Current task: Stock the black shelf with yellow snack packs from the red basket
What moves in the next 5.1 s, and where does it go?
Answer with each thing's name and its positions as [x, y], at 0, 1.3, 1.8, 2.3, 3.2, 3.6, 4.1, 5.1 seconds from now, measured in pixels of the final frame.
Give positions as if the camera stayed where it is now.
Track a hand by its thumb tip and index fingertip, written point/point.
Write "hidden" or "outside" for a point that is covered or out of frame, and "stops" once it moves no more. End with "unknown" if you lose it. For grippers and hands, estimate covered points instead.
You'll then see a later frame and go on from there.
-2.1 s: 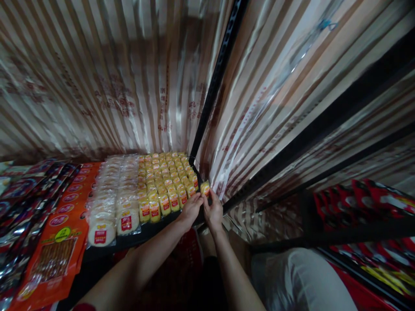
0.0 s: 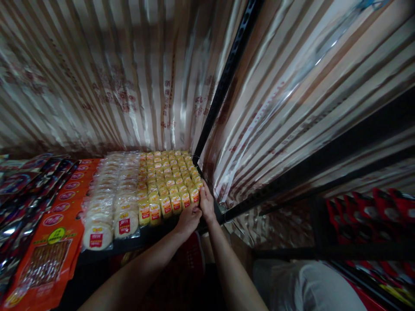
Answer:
yellow snack pack: hidden hidden hidden hidden [148, 282] [160, 287] [203, 230] [204, 197]

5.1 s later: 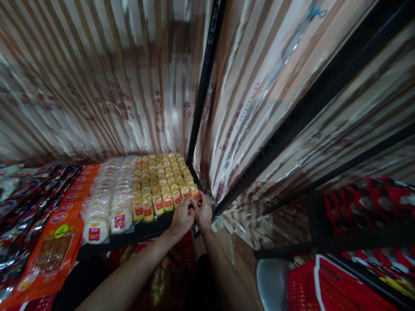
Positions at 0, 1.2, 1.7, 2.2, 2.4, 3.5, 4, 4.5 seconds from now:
right hand: [194, 197]/[198, 191] [205, 185]/[200, 179] [198, 184]/[194, 177] unknown

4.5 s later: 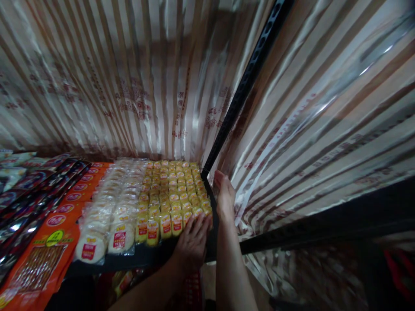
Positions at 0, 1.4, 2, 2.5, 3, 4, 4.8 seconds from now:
yellow snack pack: hidden hidden hidden [163, 304] [180, 284] [208, 167] [202, 168]
left hand: [207, 243]/[211, 223] [124, 280]/[122, 276] [129, 283]/[129, 280] outside/[153, 305] [171, 277]/[177, 259] [210, 164]/[212, 163] [204, 167]/[204, 167]
right hand: [226, 177]/[217, 172] outside [147, 303]/[143, 310] outside/[169, 297] [193, 305]/[188, 285] [212, 174]/[210, 171] [203, 175]/[198, 172]

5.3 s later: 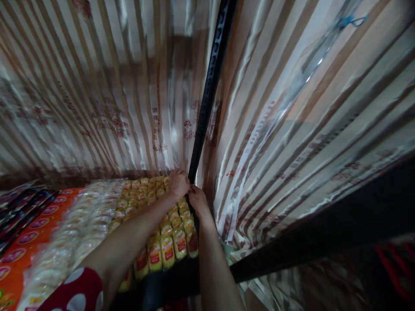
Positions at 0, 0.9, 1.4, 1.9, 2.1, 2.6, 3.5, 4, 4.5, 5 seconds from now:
yellow snack pack: hidden hidden hidden hidden outside [185, 254] [190, 188] [189, 190] [188, 188] [184, 191]
left hand: [186, 180]/[188, 177] outside unknown
right hand: [189, 190]/[184, 186] outside unknown

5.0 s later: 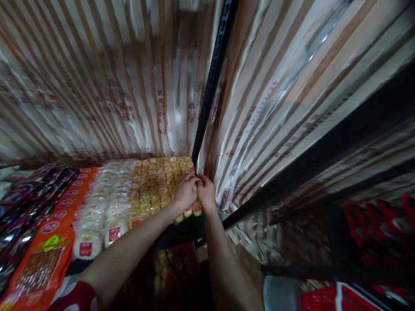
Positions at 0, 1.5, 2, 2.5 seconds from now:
yellow snack pack: hidden [144, 271] [159, 267] [174, 245]
left hand: [194, 183]/[201, 182] [139, 284]/[139, 274] [148, 280]/[153, 263] [167, 253]/[169, 234]
right hand: [200, 180]/[196, 174] [140, 267]/[142, 265] unknown

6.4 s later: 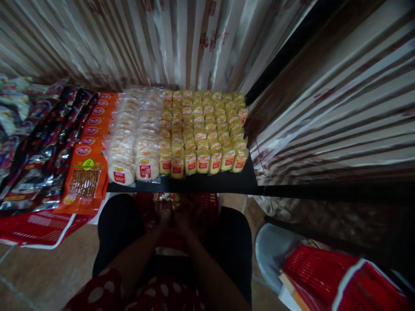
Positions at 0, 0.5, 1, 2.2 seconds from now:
yellow snack pack: hidden [172, 198] [174, 202] [239, 183]
left hand: [169, 209]/[174, 205] [169, 208]/[170, 201] [176, 204]/[172, 193] [243, 188]/[233, 164]

